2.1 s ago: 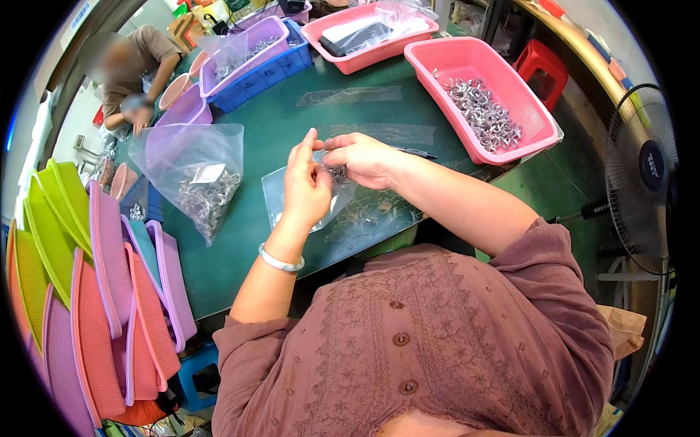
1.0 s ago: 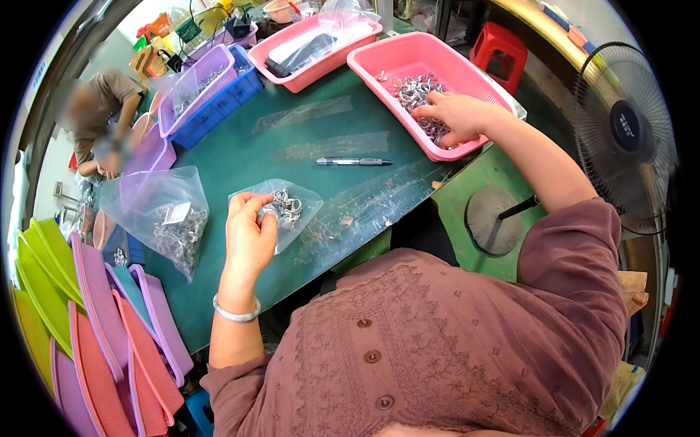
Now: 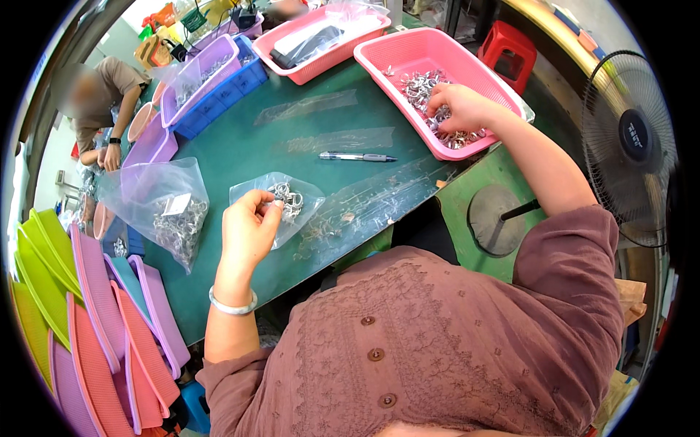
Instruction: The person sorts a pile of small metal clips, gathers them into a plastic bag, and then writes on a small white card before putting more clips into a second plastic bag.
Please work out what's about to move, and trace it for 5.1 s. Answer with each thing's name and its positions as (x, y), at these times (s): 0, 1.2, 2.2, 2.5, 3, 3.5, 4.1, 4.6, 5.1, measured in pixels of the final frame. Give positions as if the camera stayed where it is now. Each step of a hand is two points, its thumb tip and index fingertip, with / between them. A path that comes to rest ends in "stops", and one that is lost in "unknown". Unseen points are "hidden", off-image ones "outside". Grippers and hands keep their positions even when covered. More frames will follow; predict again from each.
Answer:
small clear plastic bag: (287, 203) (275, 222) (284, 202) (290, 186) (287, 183) (280, 201) stops
small bunch of metal clips: (442, 113) (279, 187) hidden hidden hidden hidden hidden hidden hidden
handful of metal clips: hidden hidden hidden hidden hidden (422, 91) (437, 66) (442, 66) (450, 68)
left hand: (278, 204)/(271, 201) (262, 205)/(261, 175) (236, 208)/(246, 190) (247, 199)/(255, 182) (261, 205)/(259, 199) (235, 222)/(255, 212) (242, 216)/(255, 211) (241, 217)/(252, 214) (238, 219)/(251, 219)
right hand: (445, 126)/(432, 114) (281, 198)/(275, 180) (288, 182)/(281, 180) (410, 84)/(400, 52) (415, 110)/(403, 91) (426, 102)/(414, 94) (436, 65)/(429, 55) (446, 59)/(440, 50) (458, 62)/(451, 50)

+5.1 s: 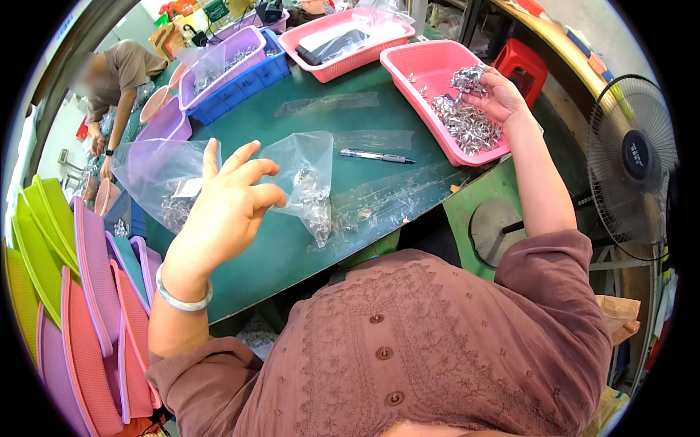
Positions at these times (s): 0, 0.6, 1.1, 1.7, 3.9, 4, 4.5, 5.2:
small clear plastic bag: (305, 184) (307, 185) (306, 197) (299, 182) (302, 181) (303, 181) (304, 193) (304, 200)
handful of metal clips: (469, 81) (354, 53) (288, 159) hidden hidden hidden hidden hidden
handful of metal clips: hidden hidden hidden hidden (483, 78) (483, 75) (277, 104) (274, 166)
left hand: (261, 203)/(274, 204) (268, 192)/(280, 190) (269, 193)/(282, 187) (254, 197)/(269, 195) (281, 203)/(288, 199) (282, 203)/(288, 198) (282, 197)/(292, 189) (276, 197)/(286, 188)
right hand: (477, 75)/(472, 64) (384, 47)/(358, 24) (296, 156)/(279, 146) (366, 79)/(347, 69) (479, 72)/(472, 63) (479, 69)/(473, 60) (270, 101)/(252, 83) (289, 170)/(264, 153)

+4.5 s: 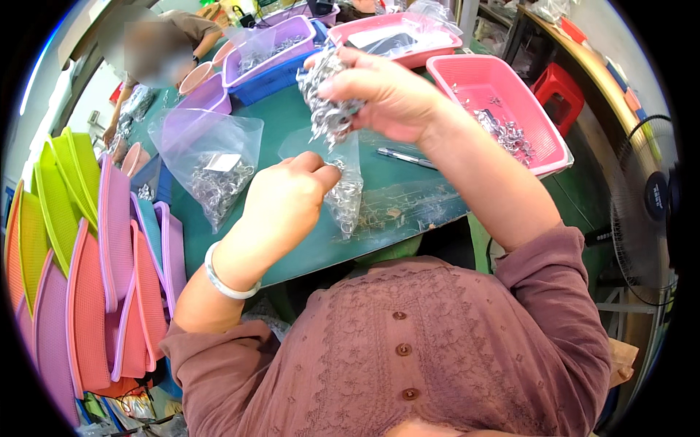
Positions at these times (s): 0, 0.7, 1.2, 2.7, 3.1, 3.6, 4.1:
small clear plastic bag: (340, 184) (339, 191) (336, 175) (326, 177) (327, 184) (327, 172) (334, 167)
handful of metal clips: (328, 94) (314, 153) hidden hidden hidden hidden hidden
handful of metal clips: hidden hidden hidden (382, 65) (301, 133) hidden hidden
left hand: (318, 184)/(329, 178) (312, 183)/(323, 176) (311, 186)/(319, 181) (315, 181)/(324, 172) (309, 184)/(321, 173) stops
right hand: (323, 89)/(305, 70) (329, 159)/(306, 139) (352, 122)/(334, 126) (368, 58)/(358, 48) (287, 137)/(285, 124) (374, 64)/(362, 65) (459, 100)/(446, 85)

